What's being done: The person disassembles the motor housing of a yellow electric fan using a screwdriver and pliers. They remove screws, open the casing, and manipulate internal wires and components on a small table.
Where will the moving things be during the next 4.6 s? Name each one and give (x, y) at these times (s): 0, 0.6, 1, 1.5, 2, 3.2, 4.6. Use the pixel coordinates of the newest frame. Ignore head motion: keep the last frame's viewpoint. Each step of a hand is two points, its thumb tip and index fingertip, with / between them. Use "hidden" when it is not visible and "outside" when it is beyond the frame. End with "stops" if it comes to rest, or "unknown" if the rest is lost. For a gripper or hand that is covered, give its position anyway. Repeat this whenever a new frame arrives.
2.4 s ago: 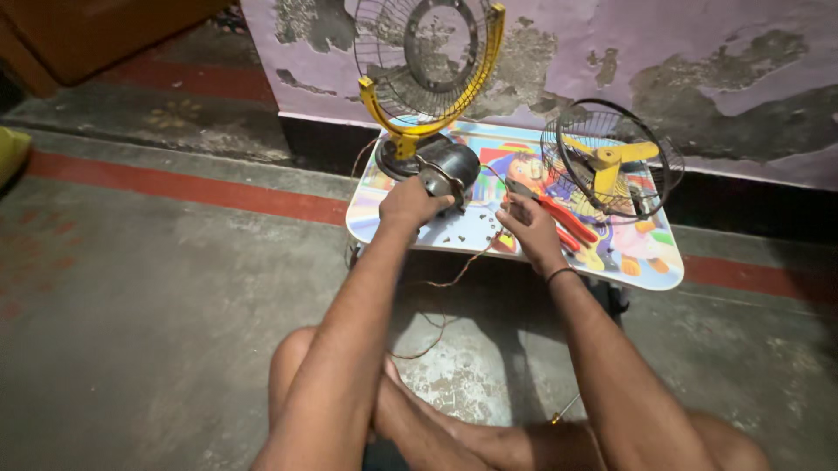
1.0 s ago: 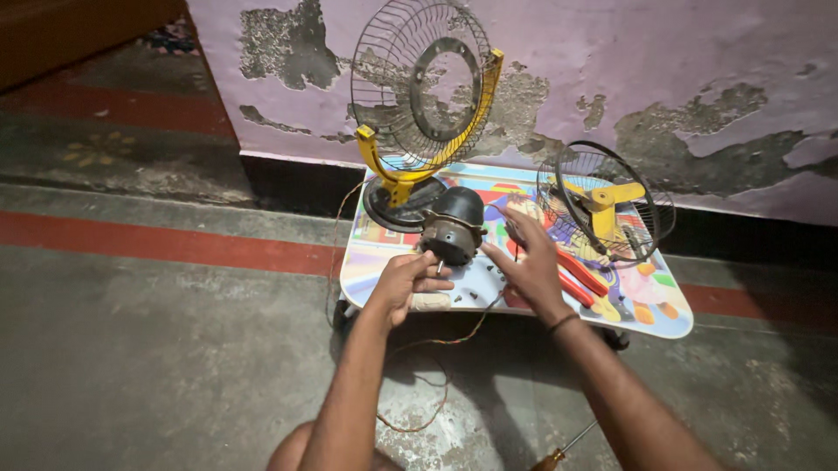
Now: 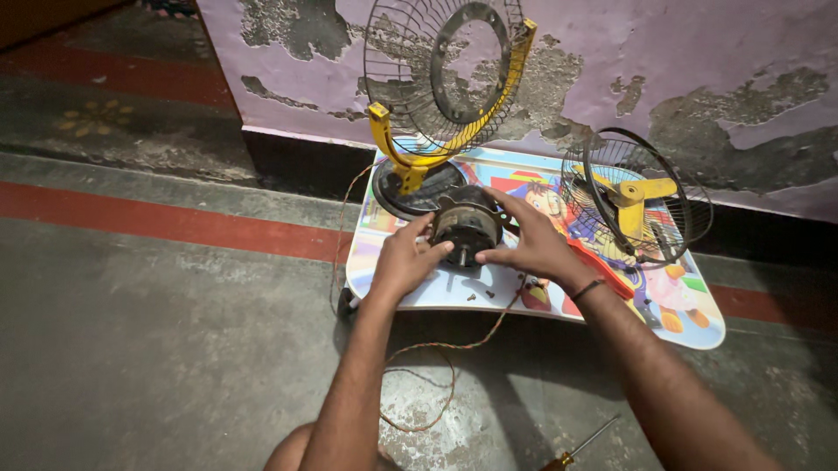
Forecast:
black fan motor: (466, 225) (456, 230) (444, 231) (442, 228) (439, 238) (418, 247) (447, 233)
left hand: (449, 247)/(428, 216) (446, 230)/(427, 210) (429, 221)/(413, 213) (430, 222)/(412, 215) (426, 233)/(415, 215) (415, 276)/(400, 272) (411, 228)/(409, 217)
right hand: (479, 262)/(485, 187) (475, 251)/(473, 197) (461, 269)/(463, 198) (461, 258)/(470, 199) (465, 275)/(459, 211) (459, 250)/(417, 194) (489, 243)/(501, 204)

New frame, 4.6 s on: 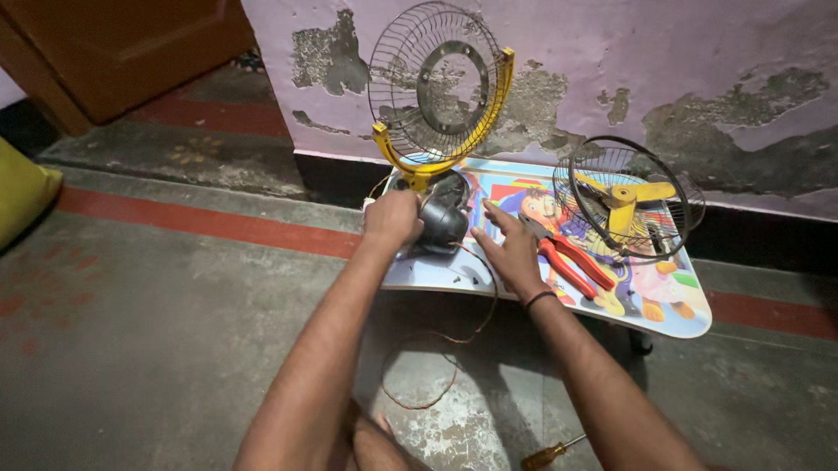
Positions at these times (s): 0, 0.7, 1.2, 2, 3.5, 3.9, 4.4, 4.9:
black fan motor: (437, 224) (440, 223) (434, 229) (434, 229) (434, 229) (457, 229) (447, 220) (437, 216)
amber-handled screwdriver: (560, 449) (560, 449) (560, 449) (555, 454) (533, 251) (536, 255) (542, 246) (529, 218)
left hand: (414, 223)/(414, 214) (427, 218)/(420, 213) (492, 317)/(493, 289) (533, 457)/(535, 453) (479, 241)/(473, 237) (457, 222)/(438, 194) (449, 241)/(422, 198) (433, 242)/(407, 205)
right hand: (474, 233)/(486, 201) (491, 270)/(496, 228) (471, 272)/(473, 230) (581, 424)/(579, 410) (547, 269)/(546, 254) (552, 268)/(551, 254) (561, 257)/(565, 245) (548, 228)/(562, 219)

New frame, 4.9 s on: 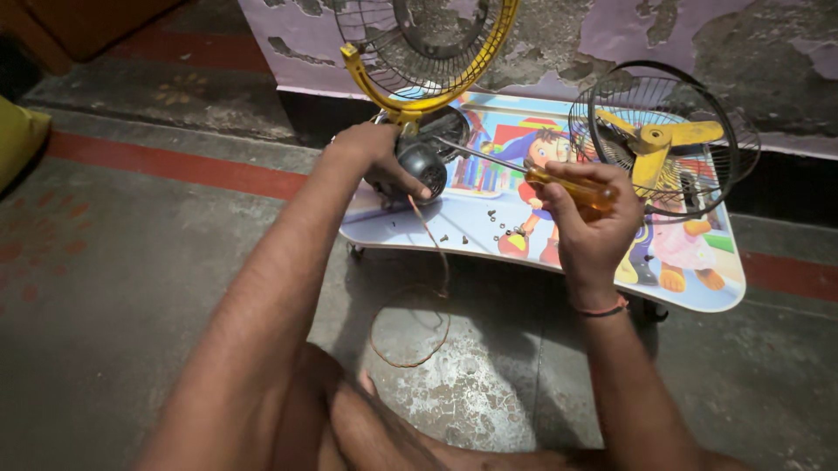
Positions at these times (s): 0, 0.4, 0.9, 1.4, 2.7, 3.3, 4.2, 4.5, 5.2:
black fan motor: (412, 170) (415, 171) (422, 169) (429, 162) (417, 164) (413, 162) stops
amber-handled screwdriver: (526, 171) (547, 194) (553, 194) (557, 208) (534, 207) (528, 208) (519, 205) stops
left hand: (417, 201)/(391, 156) (409, 196)/(394, 153) (412, 192)/(397, 148) (414, 187)/(394, 131) (408, 190)/(394, 145) (407, 190)/(390, 151) (406, 191)/(393, 141) stops
right hand: (552, 184)/(571, 171) (566, 193)/(607, 180) (563, 204)/(600, 193) (559, 219)/(594, 215) (547, 220)/(575, 217) (545, 220)/(569, 222) (526, 220)/(553, 214) (530, 220)/(557, 205) (535, 216)/(560, 211)

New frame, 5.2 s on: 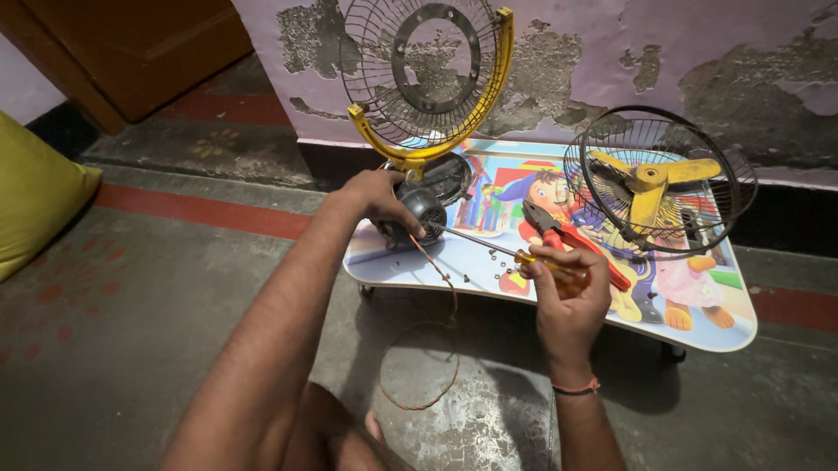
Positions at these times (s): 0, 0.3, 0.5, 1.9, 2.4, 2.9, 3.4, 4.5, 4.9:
black fan motor: (415, 216) (414, 217) (415, 213) (407, 217) (389, 215) stops
amber-handled screwdriver: (516, 255) (511, 259) (503, 258) (492, 276) (502, 279) (500, 273) (498, 282) (498, 277) (540, 248)
left hand: (413, 236)/(404, 184) (411, 235)/(403, 186) (412, 235)/(404, 185) (415, 241)/(411, 166) (445, 240)/(437, 244) (399, 241)/(403, 240) (445, 232)/(448, 240) (442, 230)/(451, 233) (434, 248)/(437, 250)
right hand: (536, 263)/(560, 258) (529, 272)/(549, 271) (520, 278)/(521, 275) (506, 293)/(501, 279) (515, 297)/(519, 283) (519, 289)/(520, 269) (512, 302)/(516, 276) (512, 310)/(513, 277) (557, 277)/(558, 253)

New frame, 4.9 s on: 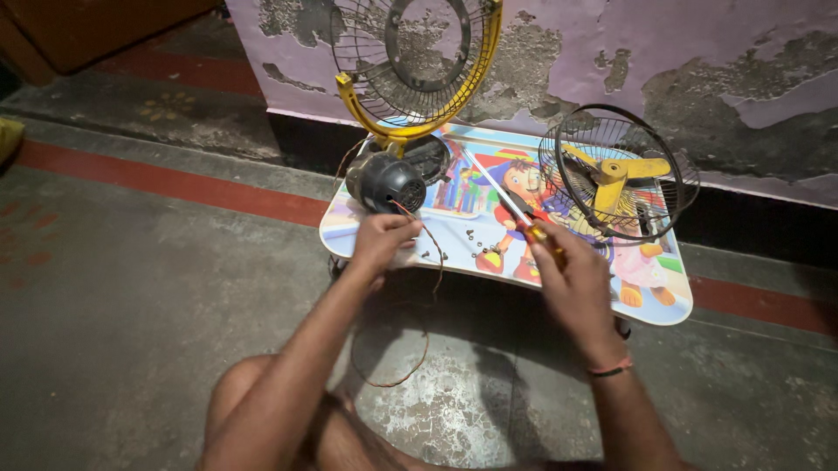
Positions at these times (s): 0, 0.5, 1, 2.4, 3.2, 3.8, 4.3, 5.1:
black fan motor: (386, 183) (393, 185) (391, 183) (387, 186) (385, 189) (389, 191) (395, 188) (406, 185)
amber-handled screwdriver: (521, 218) (493, 216) (490, 226) (490, 226) (490, 226) (480, 220) (506, 201) (511, 214)
left hand: (418, 219)/(420, 222) (370, 207)/(395, 145) (362, 197)/(389, 152) (363, 193)/(387, 155) (373, 196)/(396, 157) (401, 220)/(390, 157) (399, 213)/(393, 153) (404, 210)/(397, 152)
right hand: (535, 245)/(537, 224) (504, 235)/(502, 216) (424, 223)/(441, 175) (390, 226)/(428, 166) (376, 220)/(406, 164) (474, 229)/(481, 191) (517, 210)/(521, 203) (546, 227)/(556, 225)

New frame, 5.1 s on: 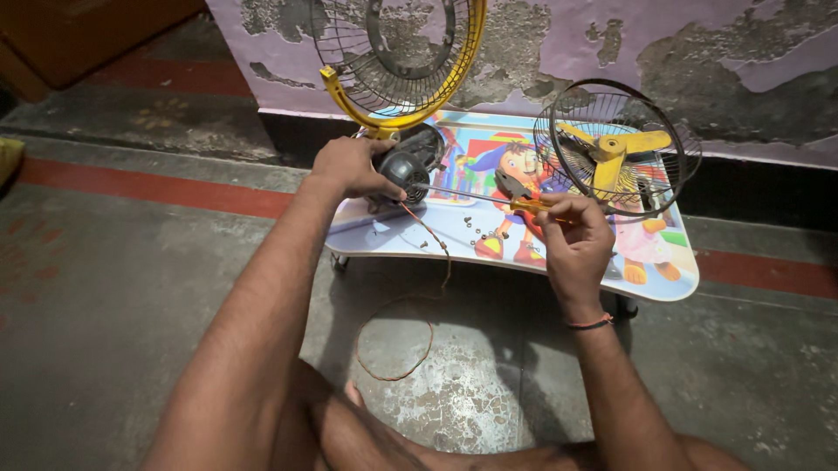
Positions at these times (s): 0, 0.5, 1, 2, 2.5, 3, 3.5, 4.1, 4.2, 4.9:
amber-handled screwdriver: (508, 201) (504, 204) (501, 205) (487, 223) (489, 228) (486, 228) (488, 230) (489, 237) (490, 235) (489, 223)
right hand: (544, 213)/(554, 210) (541, 210)/(548, 205) (537, 209)/(546, 203) (505, 236)/(500, 220) (502, 233)/(505, 222) (498, 232)/(500, 222) (498, 233)/(500, 223) (496, 236)/(499, 243) (494, 238)/(498, 235) (490, 224)/(501, 221)

